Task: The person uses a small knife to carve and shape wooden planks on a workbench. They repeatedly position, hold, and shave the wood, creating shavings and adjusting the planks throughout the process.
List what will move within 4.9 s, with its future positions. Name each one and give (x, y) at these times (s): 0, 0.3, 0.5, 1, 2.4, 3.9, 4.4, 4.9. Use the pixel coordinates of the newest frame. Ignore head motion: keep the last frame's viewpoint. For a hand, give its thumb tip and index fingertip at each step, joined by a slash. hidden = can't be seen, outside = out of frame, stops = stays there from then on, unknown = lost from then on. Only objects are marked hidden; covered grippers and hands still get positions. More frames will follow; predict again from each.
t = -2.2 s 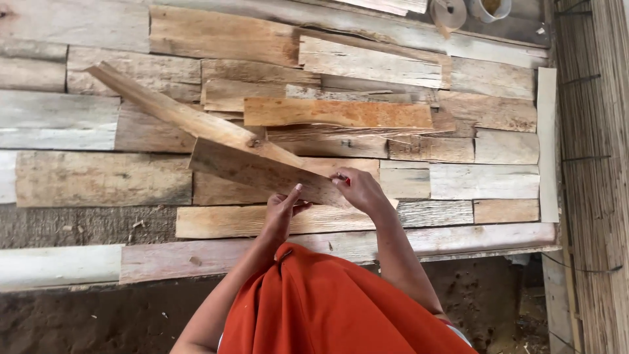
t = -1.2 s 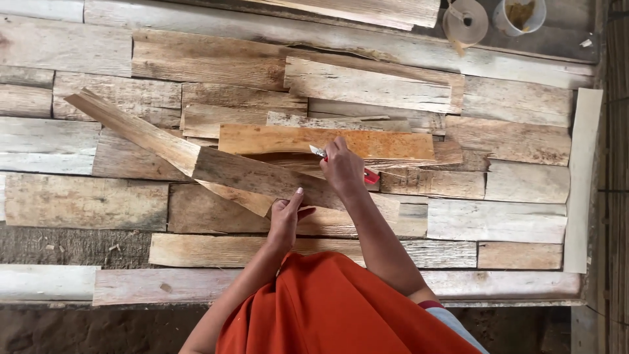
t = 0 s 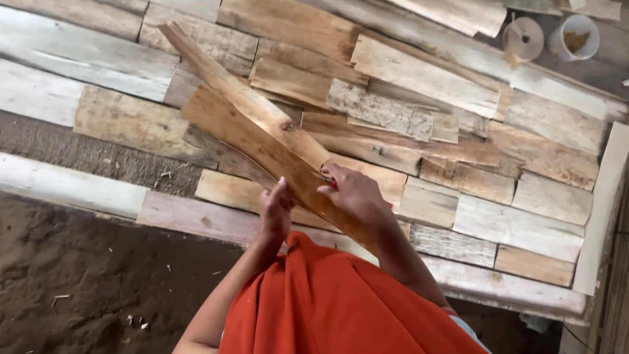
red utility knife: (344, 188) (294, 187) (279, 189) (350, 177) (406, 148) (431, 84) (452, 70) (420, 88)
orange veneer strip: (280, 163) (242, 173) (231, 177) (238, 171) stops
speckled brown veneer strip: (241, 165) (205, 171) (206, 181) stops
long curved veneer strip with knot: (246, 100) (246, 100) (246, 100) (248, 101) (166, 64) stops
wide whitish veneer strip: (426, 78) (426, 78) (426, 78) (426, 78) (426, 78) (426, 76) (443, 56) (413, 114)
bunch of brown, tan and mottled veneer strips: (378, 118) (378, 118) (378, 118) (378, 118) (379, 118) (391, 110) (385, 114) (367, 118)
left hand: (285, 181)/(285, 193) (248, 185)/(221, 189) (212, 182)/(172, 178) (320, 171)/(329, 166) (371, 112)/(365, 127) (383, 100)/(381, 108) (379, 107)/(376, 112) (385, 116)/(387, 115)
right hand: (322, 189)/(324, 173) (286, 193)/(285, 182) (274, 195)/(273, 185) (345, 176)/(345, 174) (387, 145)/(386, 117) (427, 82)/(424, 49) (441, 56)/(446, 40) (413, 92)/(415, 83)

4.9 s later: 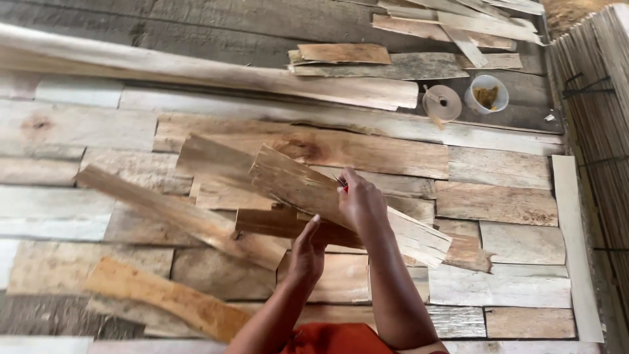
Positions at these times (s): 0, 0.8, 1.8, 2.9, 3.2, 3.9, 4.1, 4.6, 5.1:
red utility knife: (345, 187) (170, 301) (4, 277) (115, 312) (176, 319) (147, 329) (138, 336) (155, 322) outside
orange veneer strip: (172, 297) (172, 297) (172, 297) (172, 297) (156, 317) (91, 293) (45, 294) (14, 309) outside
speckled brown veneer strip: (157, 320) (157, 320) (157, 320) (157, 320) (157, 320) (166, 329) (165, 331) (190, 323) outside
wide whitish veneer strip: (349, 206) (168, 267) outside outside stops
bunch of brown, tan and mottled veneer strips: (310, 214) (119, 272) outside outside stops
left hand: (319, 218)/(324, 213) (127, 284)/(149, 282) outside (61, 287)/(66, 274) (127, 305)/(137, 272) (68, 296)/(79, 256) (27, 300)/(34, 259) outside/(4, 272) outside
right hand: (340, 191)/(340, 183) (143, 295)/(135, 263) outside (101, 303)/(104, 288) (161, 314)/(167, 283) (121, 322)/(122, 314) (119, 326)/(120, 308) (140, 319)/(145, 304) outside/(42, 353)

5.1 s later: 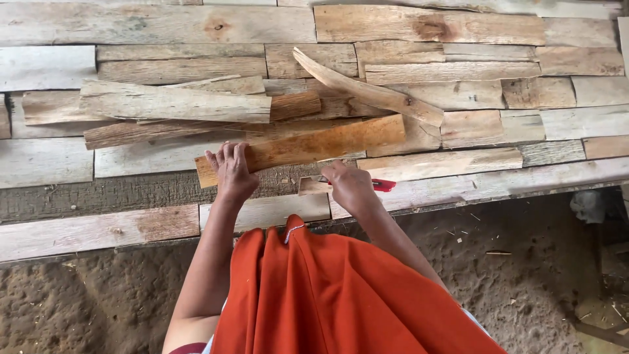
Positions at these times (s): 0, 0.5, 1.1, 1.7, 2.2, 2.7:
red utility knife: (359, 183) (328, 146) (333, 172) (286, 197) (273, 200) (281, 193)
orange veneer strip: (303, 148) (287, 169) (274, 176) (257, 180) stops
speckled brown veneer strip: (383, 172) (361, 123) (329, 120) stops
left hand: (251, 179)/(246, 147) (239, 198)/(237, 166) (229, 204)/(229, 172) (230, 200)/(227, 175) (255, 199)/(255, 195) (249, 197)/(246, 193)
right hand: (339, 182)/(330, 184) (308, 145)/(300, 143) (306, 166)/(303, 157) (276, 195)/(281, 188) (270, 200)/(268, 193) (273, 192)/(280, 190)

